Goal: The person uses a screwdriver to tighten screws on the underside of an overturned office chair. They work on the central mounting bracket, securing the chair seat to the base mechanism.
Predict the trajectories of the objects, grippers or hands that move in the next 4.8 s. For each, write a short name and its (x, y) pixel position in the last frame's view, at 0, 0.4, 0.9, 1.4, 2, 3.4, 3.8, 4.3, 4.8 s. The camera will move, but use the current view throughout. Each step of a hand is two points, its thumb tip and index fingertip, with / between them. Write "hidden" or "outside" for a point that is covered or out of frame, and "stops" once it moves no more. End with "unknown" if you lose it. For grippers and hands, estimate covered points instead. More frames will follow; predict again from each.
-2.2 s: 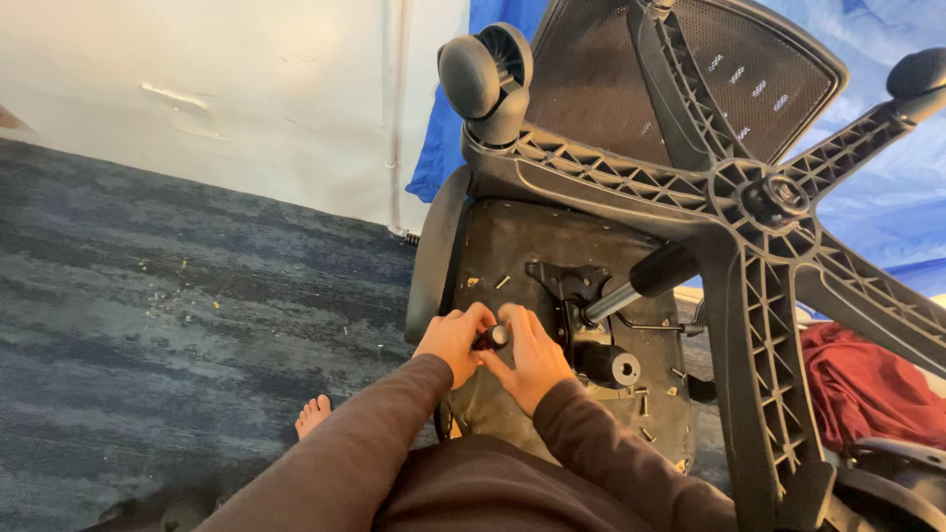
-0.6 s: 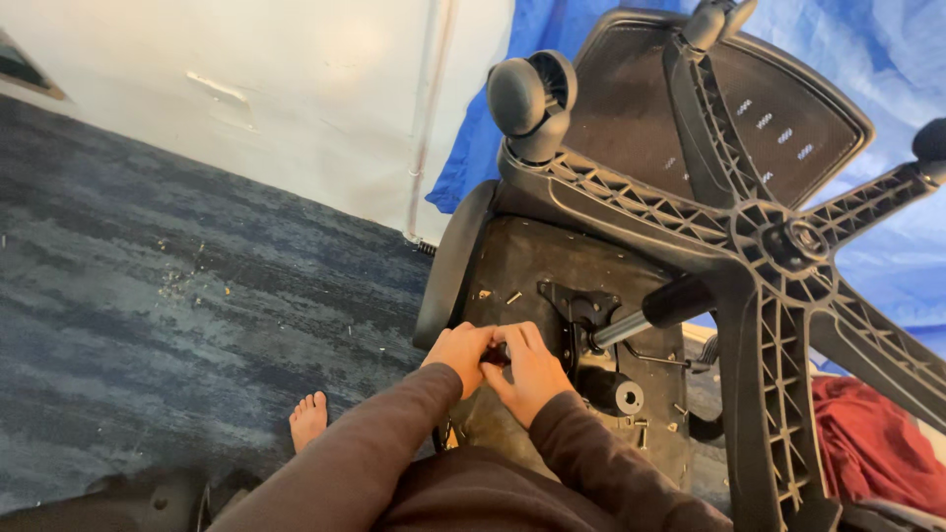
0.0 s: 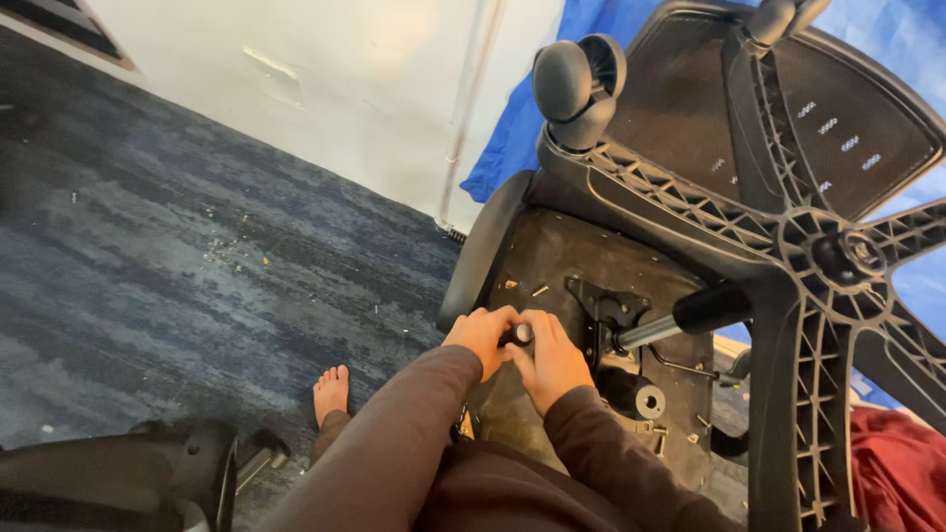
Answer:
red and black screwdriver: (517, 335) (493, 337) (524, 354) (522, 349) (522, 347) (518, 341) stops
left hand: (511, 351)/(515, 324) (495, 356)/(499, 335) (505, 362)/(516, 349) (510, 359)/(519, 336) (504, 358)/(522, 334) (515, 358)/(534, 299) (506, 356)/(514, 323) (501, 356)/(503, 330) (508, 360)/(515, 337)
right hand: (511, 346)/(521, 320) (507, 351)/(510, 326) (509, 359)/(524, 342) (509, 359)/(522, 336) (509, 361)/(518, 336) (513, 356)/(520, 326) (512, 358)/(518, 325) (505, 351)/(531, 331) (507, 353)/(522, 337)

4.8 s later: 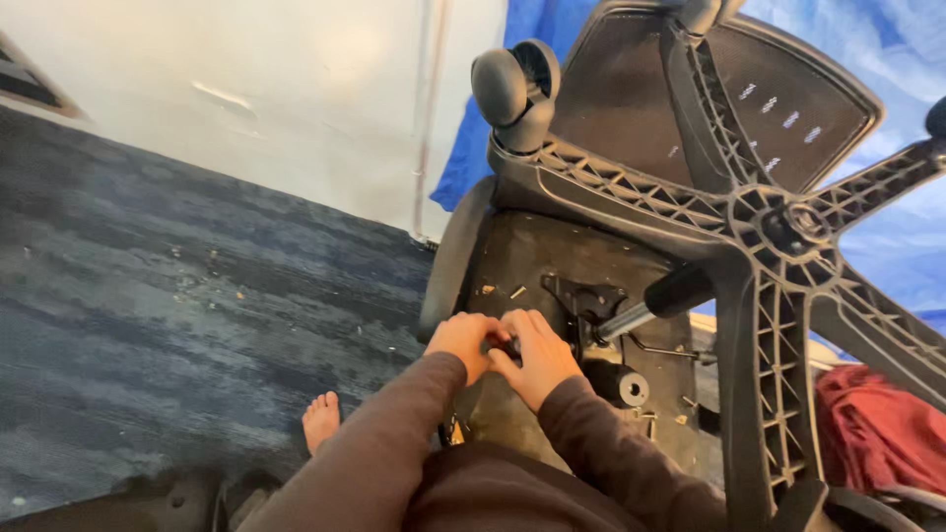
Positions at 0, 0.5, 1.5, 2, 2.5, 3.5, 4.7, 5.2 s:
red and black screwdriver: (503, 344) (500, 332) (508, 333) (460, 290) (414, 284) (444, 398) (496, 375) (486, 366)
small metal screw: (517, 291) (517, 291) (517, 291) (517, 291) (517, 291) (517, 291) (531, 389) (518, 393)
left hand: (500, 363)/(505, 339) (500, 349)/(500, 318) (500, 368)/(508, 329) (467, 307)/(455, 285) (434, 300)/(418, 300) (463, 416)/(475, 391) (502, 388)/(524, 383) (496, 385)/(500, 376)
right hand: (497, 356)/(511, 339) (490, 351)/(494, 325) (497, 342)/(521, 326) (495, 379)/(509, 339) (481, 428)/(485, 408) (626, 408)/(609, 418) (541, 394)/(541, 376) (525, 397)/(528, 389)

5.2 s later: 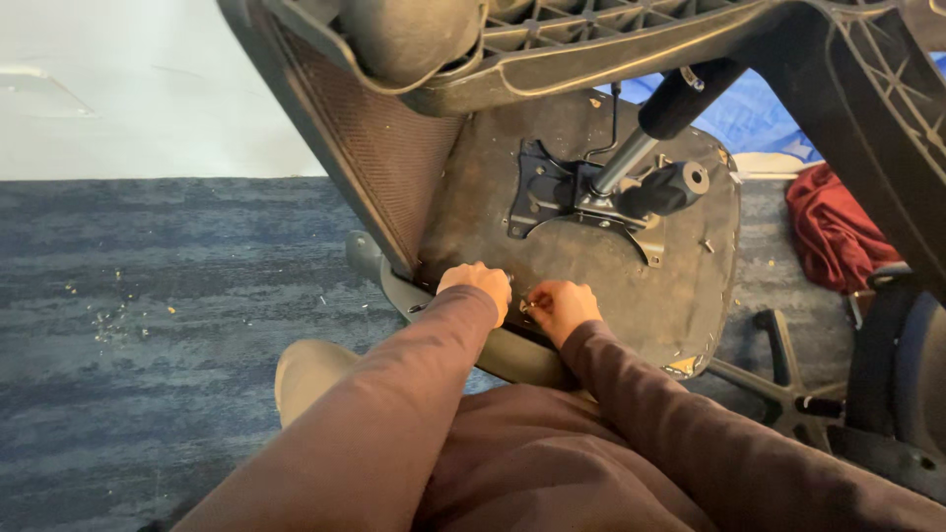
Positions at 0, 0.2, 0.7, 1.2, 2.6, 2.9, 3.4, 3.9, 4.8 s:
right hand: (534, 309)/(534, 299) (530, 309)/(528, 303) (511, 312)/(530, 315) (512, 311)/(539, 303) (520, 308)/(530, 306) stops

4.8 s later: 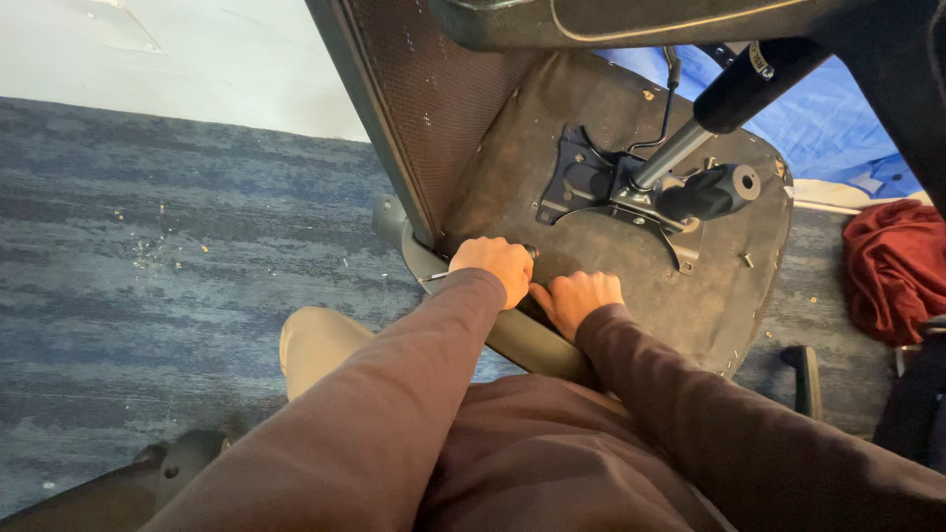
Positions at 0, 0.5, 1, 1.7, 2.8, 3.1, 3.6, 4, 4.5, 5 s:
red and black screwdriver: (492, 263) (495, 264) (549, 278) (615, 294) (605, 277) (599, 275) (591, 273) (597, 279) (588, 284) (594, 279)
left hand: (520, 278)/(524, 281) (521, 278)/(525, 280) (564, 286)/(570, 258) (507, 306)/(526, 304) (519, 296)/(532, 299) (511, 301)/(522, 302) (515, 304)/(530, 298) (509, 303)/(528, 304) (518, 299)/(530, 299) (509, 303)/(526, 301)
right hand: (534, 291)/(562, 305) (538, 292)/(570, 308) (597, 268)/(595, 251) (627, 299)/(638, 278) (605, 276)/(622, 257) (601, 278)/(616, 252) (601, 280)/(596, 256) (591, 286)/(607, 259) (582, 292)/(585, 271) (601, 293)/(599, 255)

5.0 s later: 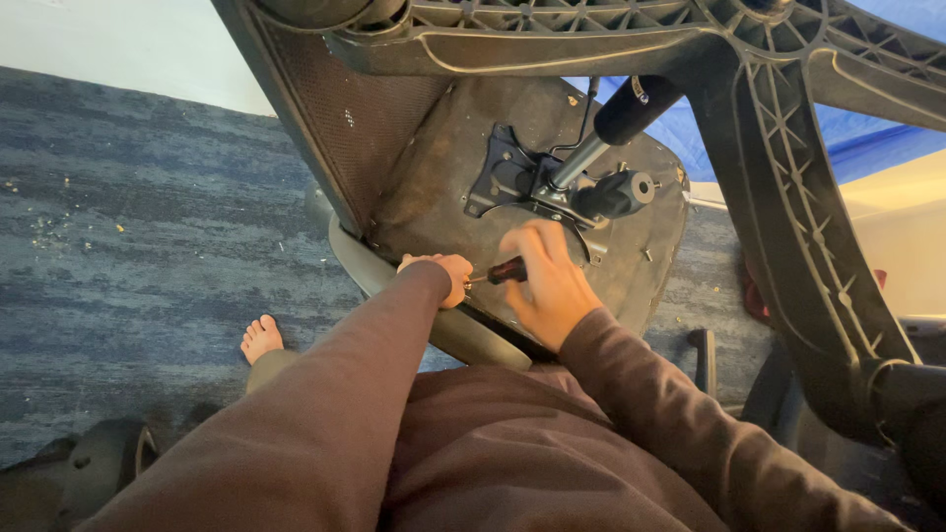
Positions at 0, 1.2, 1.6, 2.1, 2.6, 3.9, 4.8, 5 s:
right hand: (509, 285)/(508, 250) (504, 278)/(505, 237) (501, 286)/(500, 264) (509, 275)/(530, 236) (493, 288)/(496, 267) (502, 284)/(488, 261) (509, 274)/(521, 255) (506, 281)/(502, 251)

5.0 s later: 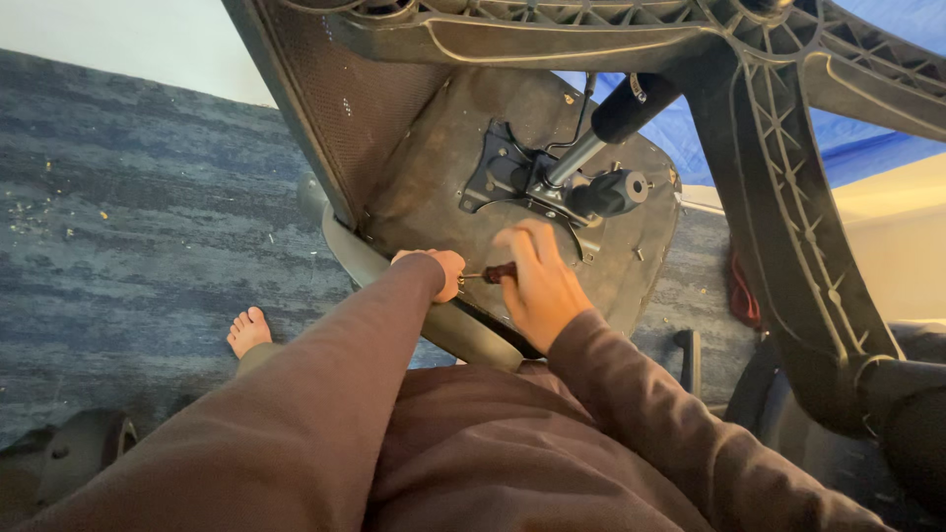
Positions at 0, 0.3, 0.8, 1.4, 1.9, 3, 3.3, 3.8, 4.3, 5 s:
red and black screwdriver: (497, 273) (505, 270) (491, 271) (506, 273) (509, 269) (504, 275) (508, 271) (503, 286) (510, 281) (517, 280)
left hand: (439, 286)/(452, 279) (443, 285)/(452, 282) (439, 286)/(452, 282) (449, 291)/(443, 293) (453, 306)/(447, 299) (435, 332)/(446, 306) (433, 331)/(446, 306) (429, 323)/(445, 304) stops
right hand: (505, 277)/(501, 246) (501, 274)/(523, 244) (503, 282)/(496, 261) (507, 282)/(523, 244) (522, 274)/(514, 255) (522, 291)/(500, 264) (507, 282)/(519, 242) (503, 290)/(505, 276) (510, 274)/(535, 263) (515, 272)/(537, 257)

